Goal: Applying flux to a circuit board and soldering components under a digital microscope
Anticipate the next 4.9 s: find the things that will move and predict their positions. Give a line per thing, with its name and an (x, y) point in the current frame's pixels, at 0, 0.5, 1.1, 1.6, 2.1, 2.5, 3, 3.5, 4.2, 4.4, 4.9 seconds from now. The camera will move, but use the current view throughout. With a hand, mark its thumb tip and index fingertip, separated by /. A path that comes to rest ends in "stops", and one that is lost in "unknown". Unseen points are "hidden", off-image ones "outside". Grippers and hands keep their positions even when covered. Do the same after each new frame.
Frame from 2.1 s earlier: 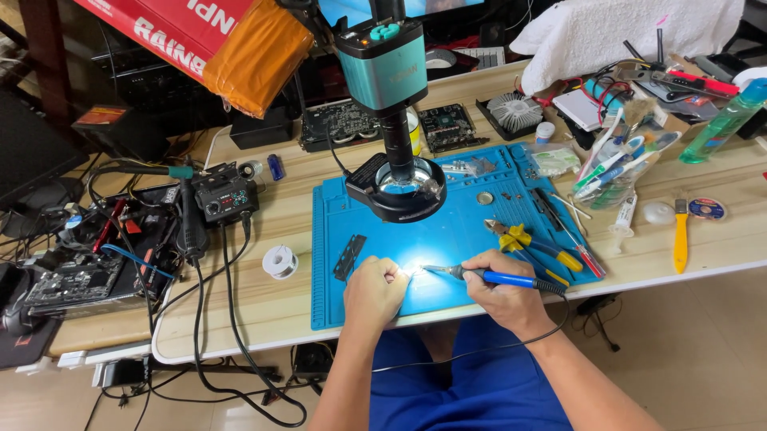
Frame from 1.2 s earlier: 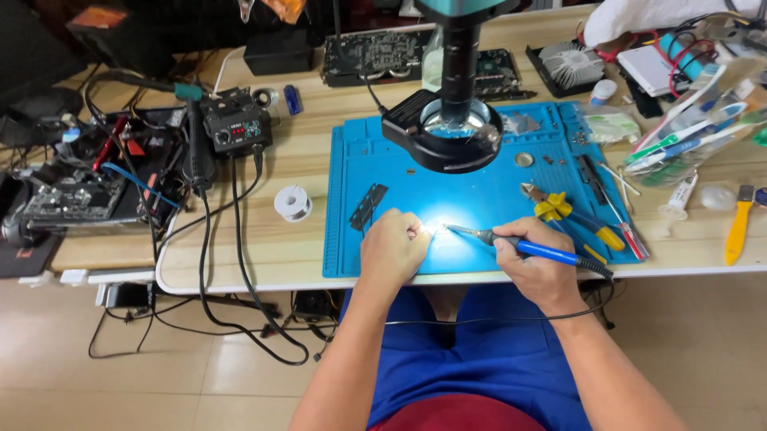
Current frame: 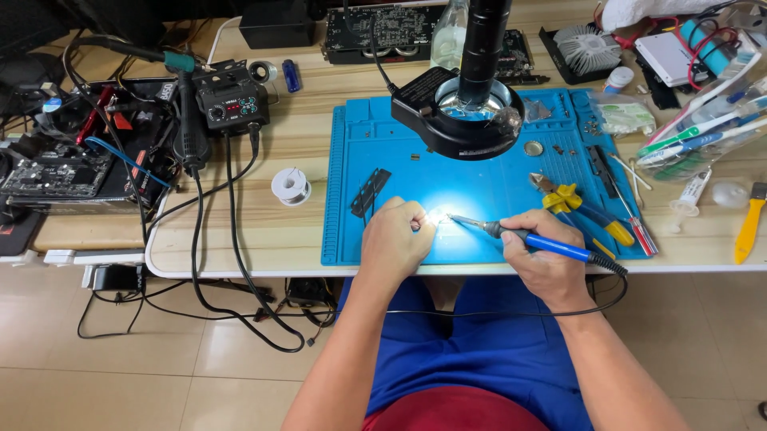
left hand: (431, 220)/(418, 235) (419, 232)/(418, 238) (421, 232)/(419, 240) (421, 231)/(417, 238) (420, 229)/(417, 237) (421, 230)/(416, 237) (421, 239)/(418, 222) (425, 234)/(426, 238) (428, 236)/(429, 224) stops

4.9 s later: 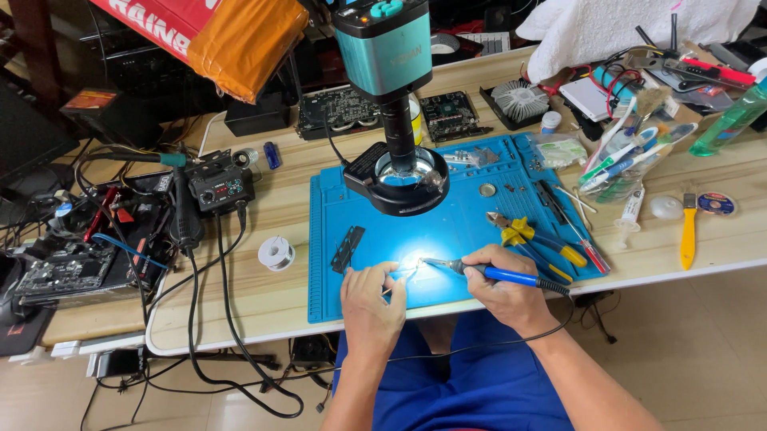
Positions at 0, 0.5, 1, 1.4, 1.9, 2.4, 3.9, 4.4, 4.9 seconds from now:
blue soldering iron: (491, 273) (492, 273) (491, 276) (491, 275) (490, 276) (491, 276) (491, 276) (494, 276) (515, 273)
right hand: (470, 269)/(467, 264) (470, 267)/(466, 263) (471, 269)/(467, 266) (470, 272)/(466, 267) (470, 271)/(465, 268) (469, 271)/(465, 267) (470, 272)/(466, 268) (473, 270)/(468, 266) (492, 257)/(485, 254)

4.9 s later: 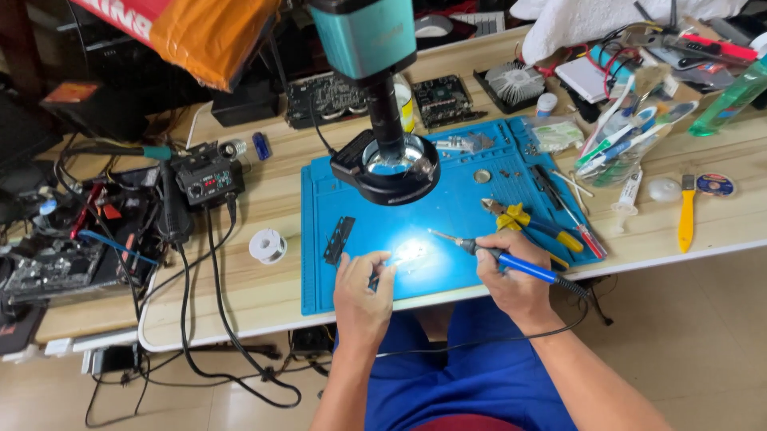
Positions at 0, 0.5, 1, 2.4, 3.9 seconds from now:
blue soldering iron: (508, 260) (502, 260) (499, 259) (491, 258) (491, 260)
right hand: (484, 244)/(478, 241) (479, 247)/(476, 243) (474, 247)/(472, 244) (464, 247)/(464, 244) (467, 251)/(464, 248)

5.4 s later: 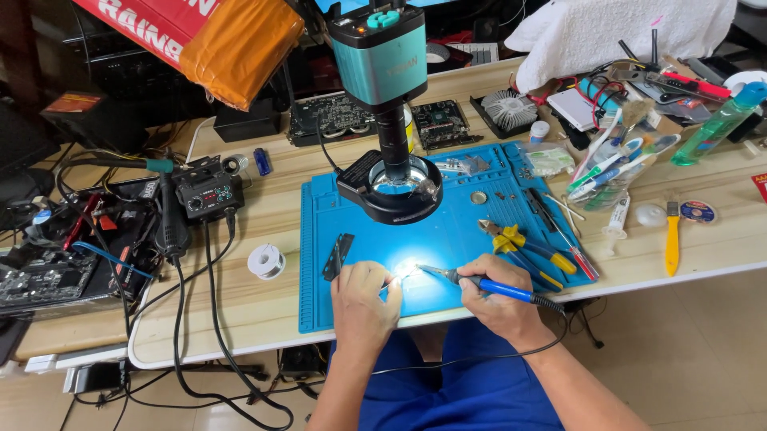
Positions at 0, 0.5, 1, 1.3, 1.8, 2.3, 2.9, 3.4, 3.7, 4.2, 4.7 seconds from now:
blue soldering iron: (487, 285) (487, 283) (487, 284) (487, 284) (488, 284) (488, 285) (487, 286) (487, 285) (487, 285) (498, 280) (504, 280)
right hand: (464, 273)/(460, 272) (464, 273)/(462, 272) (465, 273)/(462, 272) (465, 273)/(461, 272) (465, 274)/(463, 273) (466, 275)/(463, 275) (464, 276)/(463, 276) (466, 279)/(462, 275) (466, 278)/(462, 275) (478, 276)/(472, 270) (480, 270)/(476, 267)

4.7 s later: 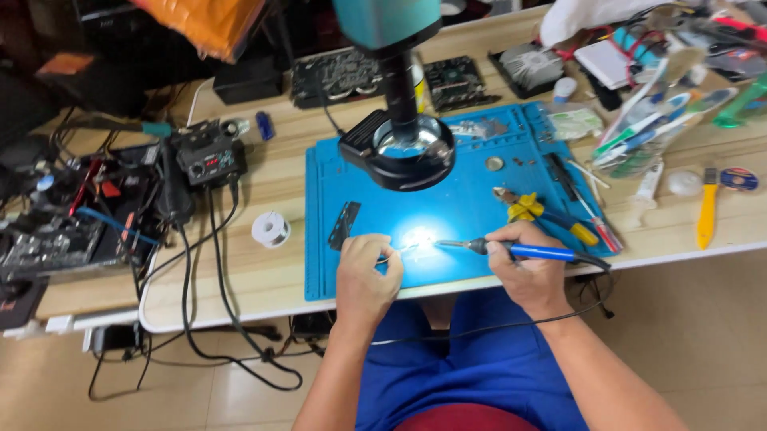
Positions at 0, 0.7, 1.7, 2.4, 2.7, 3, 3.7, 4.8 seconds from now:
blue soldering iron: (518, 250) (508, 248) (510, 252) (511, 253) (510, 254) (509, 255) (504, 253) (502, 255)
left hand: (389, 254)/(390, 260) (392, 256)/(391, 260) (405, 244)/(395, 257) (395, 247)/(394, 257) (396, 247)/(394, 259) (401, 242)/(396, 261) stops

